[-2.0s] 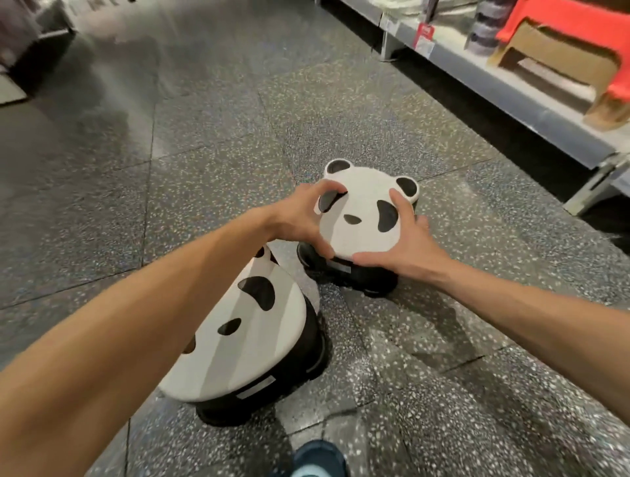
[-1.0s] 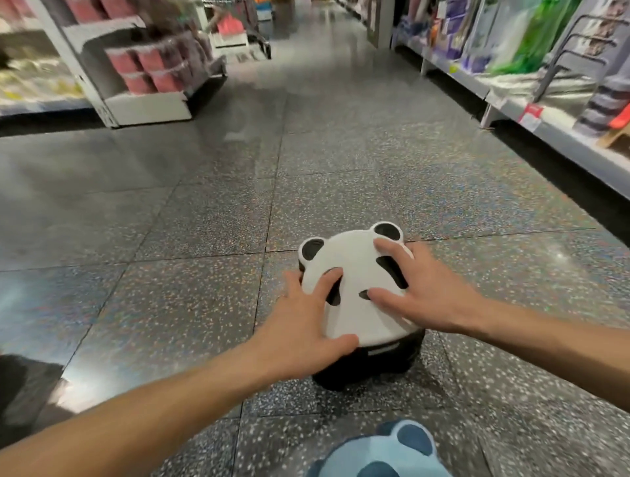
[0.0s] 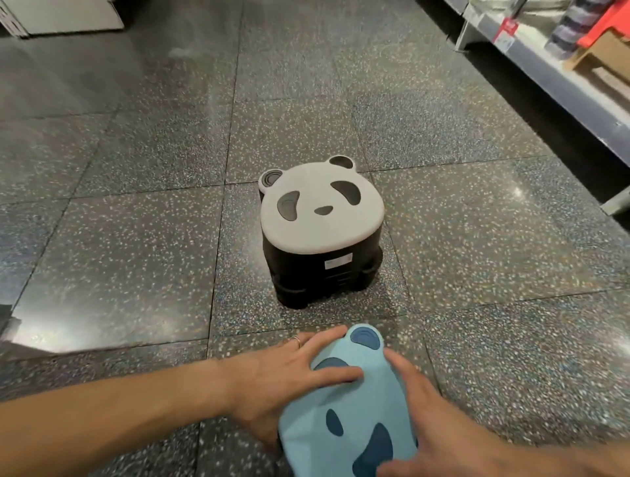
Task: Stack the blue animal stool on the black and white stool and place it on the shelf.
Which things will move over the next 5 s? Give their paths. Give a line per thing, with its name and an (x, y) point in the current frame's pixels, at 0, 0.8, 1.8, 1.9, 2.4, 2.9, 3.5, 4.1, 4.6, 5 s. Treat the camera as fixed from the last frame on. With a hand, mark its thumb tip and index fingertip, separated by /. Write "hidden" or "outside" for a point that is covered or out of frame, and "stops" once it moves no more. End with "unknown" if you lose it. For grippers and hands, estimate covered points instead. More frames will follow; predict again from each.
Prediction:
black and white panda stool: (322, 224) (322, 224) (322, 224) (322, 224) (330, 272) (330, 278) (330, 241) (330, 198) (352, 249) (349, 249)
black and white panda stool: (327, 289) (327, 289) (327, 289) (327, 289) (328, 285) (328, 289) hidden hidden (357, 227) (355, 218)
blue panda stool: (346, 411) (369, 292) (322, 219) (323, 219) (324, 220) (326, 222) (350, 253) (349, 304) (340, 313) (351, 310)
left hand: (289, 441)/(363, 363) (303, 418)/(325, 266) (339, 250)/(295, 181) (314, 218)/(267, 182) (303, 197)/(276, 179) (308, 223)/(275, 170) (310, 278)/(279, 195) (317, 337)/(266, 250) (324, 366)/(272, 290) (317, 310)/(289, 250)
right hand: (367, 472)/(382, 342) (381, 257)/(347, 184) (315, 201)/(319, 161) (324, 188)/(338, 147) (331, 184)/(346, 137) (340, 206)/(336, 152) (374, 229)/(400, 156) (356, 286)/(324, 216) (348, 378)/(320, 314) (359, 314)/(357, 249)

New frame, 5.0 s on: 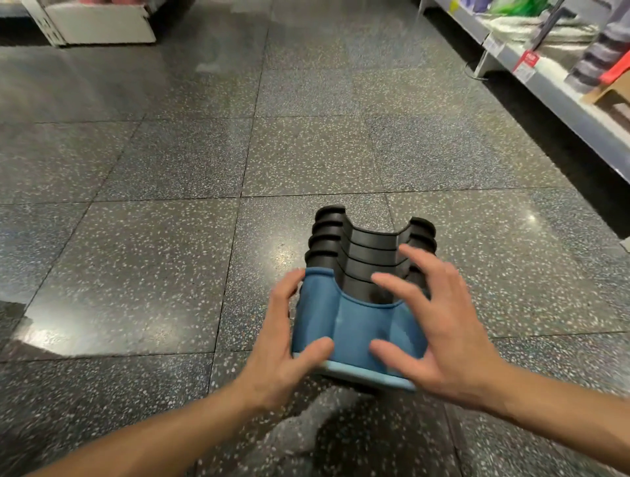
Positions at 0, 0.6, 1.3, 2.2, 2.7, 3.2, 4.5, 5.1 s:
blue panda stool: (359, 332) (364, 329) (370, 316) hidden hidden hidden hidden hidden
left hand: (330, 336)/(304, 271) (351, 289)/(330, 224) (352, 279)/(336, 214) unknown
right hand: (372, 343)/(373, 276) (392, 301)/(417, 240) (399, 283)/(426, 221) unknown

